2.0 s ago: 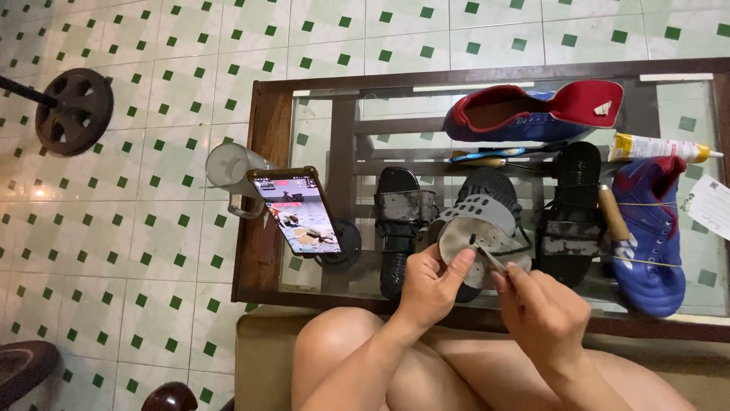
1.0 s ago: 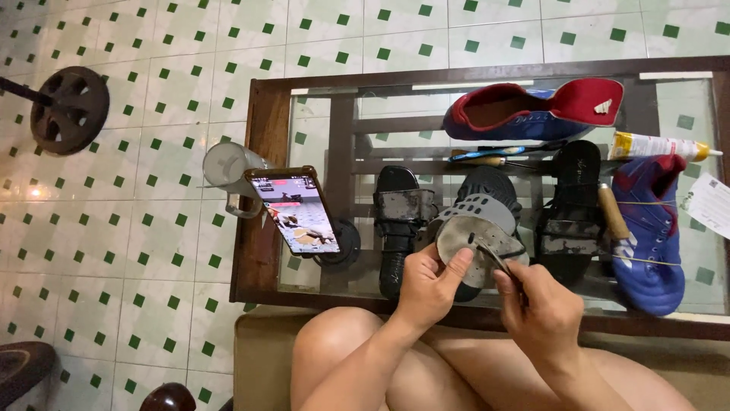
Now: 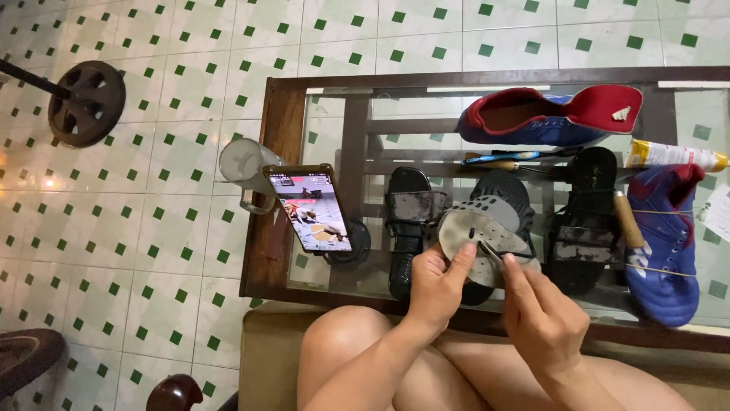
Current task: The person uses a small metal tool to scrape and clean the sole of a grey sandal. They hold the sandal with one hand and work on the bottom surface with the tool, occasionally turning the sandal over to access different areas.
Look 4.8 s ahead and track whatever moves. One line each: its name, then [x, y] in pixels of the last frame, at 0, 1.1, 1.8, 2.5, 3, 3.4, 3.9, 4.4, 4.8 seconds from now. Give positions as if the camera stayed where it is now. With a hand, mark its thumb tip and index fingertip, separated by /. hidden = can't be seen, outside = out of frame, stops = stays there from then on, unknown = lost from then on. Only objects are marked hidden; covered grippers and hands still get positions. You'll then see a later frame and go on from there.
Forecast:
small metal tool: [492, 252] [531, 234] [556, 232] [485, 259] stops
left hand: [472, 246]/[470, 269] [467, 242]/[452, 276] [457, 237]/[457, 258] [460, 238]/[465, 249] [464, 242]/[468, 257] [465, 242]/[467, 259] [465, 240]/[460, 265] [469, 245]/[472, 260] [470, 246]/[475, 247]
right hand: [515, 275]/[507, 259] [541, 257]/[545, 242] [567, 259]/[565, 248] [495, 277]/[499, 268] [499, 268]/[501, 262] [495, 267]/[498, 261] [495, 265]/[497, 261] [501, 266]/[499, 259] [500, 269]/[493, 281]

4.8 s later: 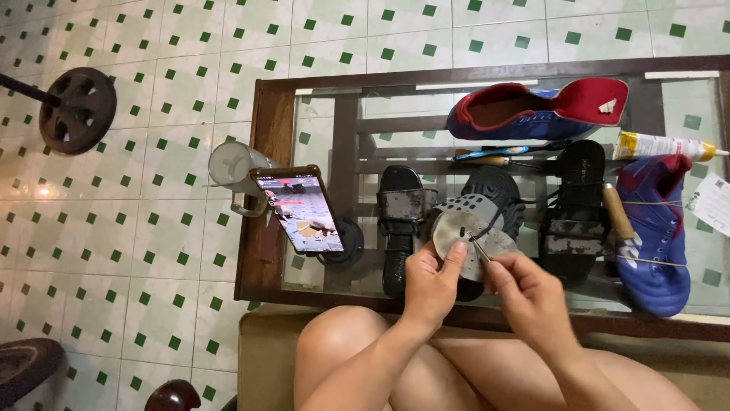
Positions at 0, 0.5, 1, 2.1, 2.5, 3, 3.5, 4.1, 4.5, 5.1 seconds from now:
left hand: [463, 244]/[468, 244] [467, 246]/[471, 257] [467, 245]/[472, 249] [464, 245]/[466, 260] [465, 245]/[470, 241] [466, 246]/[473, 246] [463, 245]/[469, 248] [464, 245]/[468, 254] [460, 242]/[468, 241] [462, 242]/[466, 252]
right hand: [493, 266]/[487, 278] [491, 266]/[496, 255] [493, 265]/[504, 260] [492, 267]/[498, 260] [494, 274]/[501, 264] [499, 267]/[495, 281] [497, 267]/[492, 281] stops

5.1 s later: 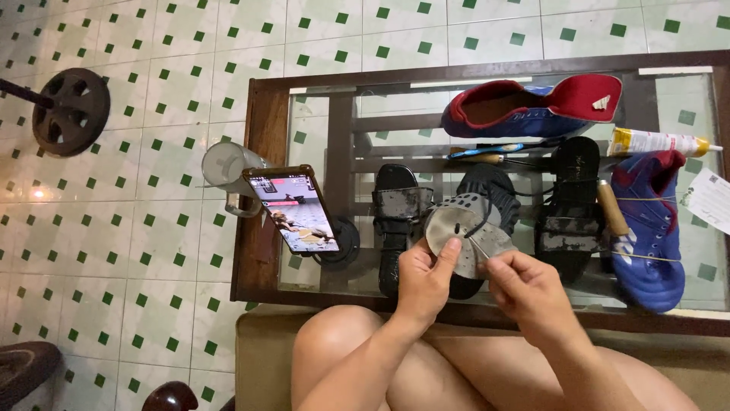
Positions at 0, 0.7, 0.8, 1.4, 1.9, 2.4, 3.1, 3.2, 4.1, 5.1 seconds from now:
right hand: [493, 263]/[485, 274] [492, 269]/[488, 279] [490, 268]/[501, 261] [485, 268]/[499, 261] [487, 267]/[499, 266] [488, 270]/[490, 272] [485, 266]/[499, 261] [485, 266]/[497, 261] [487, 266]/[487, 275] [491, 263]/[484, 279]

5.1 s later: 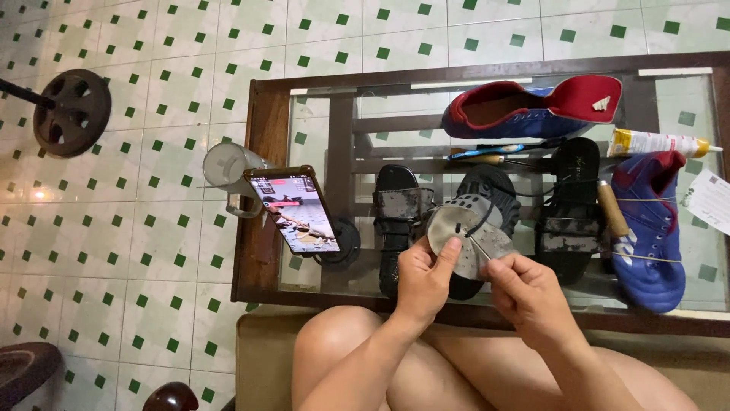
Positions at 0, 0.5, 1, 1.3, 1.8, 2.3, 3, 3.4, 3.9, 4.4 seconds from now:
right hand: [494, 262]/[487, 278] [492, 266]/[497, 284] [489, 266]/[489, 284] [488, 267]/[500, 264] [492, 267]/[503, 268] [492, 267]/[501, 264] [487, 267]/[499, 266] [490, 268]/[501, 268] [491, 269]/[497, 267] [488, 269]/[494, 276]

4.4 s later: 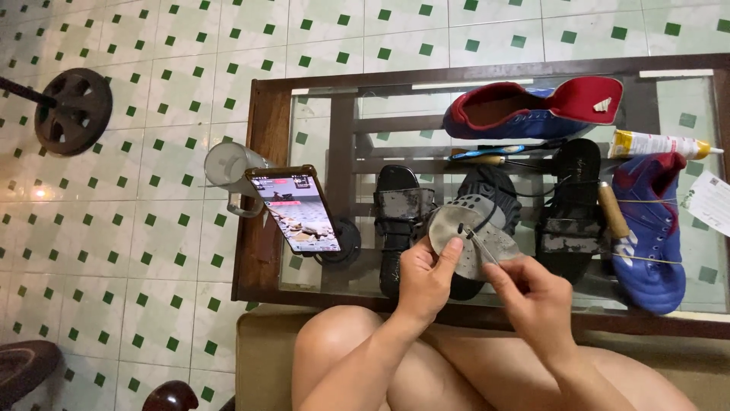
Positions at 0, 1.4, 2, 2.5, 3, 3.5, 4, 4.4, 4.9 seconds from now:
right hand: [490, 270]/[496, 277] [493, 266]/[505, 291] [496, 264]/[508, 287] [496, 265]/[500, 285] [497, 261]/[494, 280] [500, 262]/[492, 279] [501, 262]/[508, 283] [497, 266]/[500, 274] [498, 266]/[500, 272]

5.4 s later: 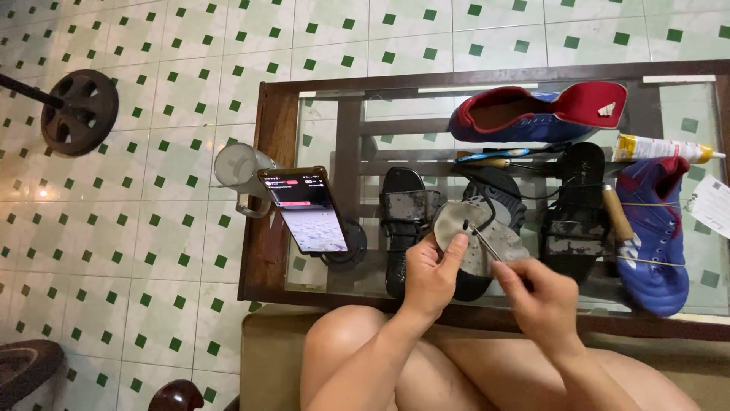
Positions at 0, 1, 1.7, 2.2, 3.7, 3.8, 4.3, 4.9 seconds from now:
right hand: [499, 268]/[500, 275] [493, 271]/[508, 268] [506, 263]/[502, 281] [504, 273]/[507, 250] [500, 266]/[492, 276] [503, 267]/[503, 281] [504, 266]/[494, 280] [500, 267]/[503, 283]

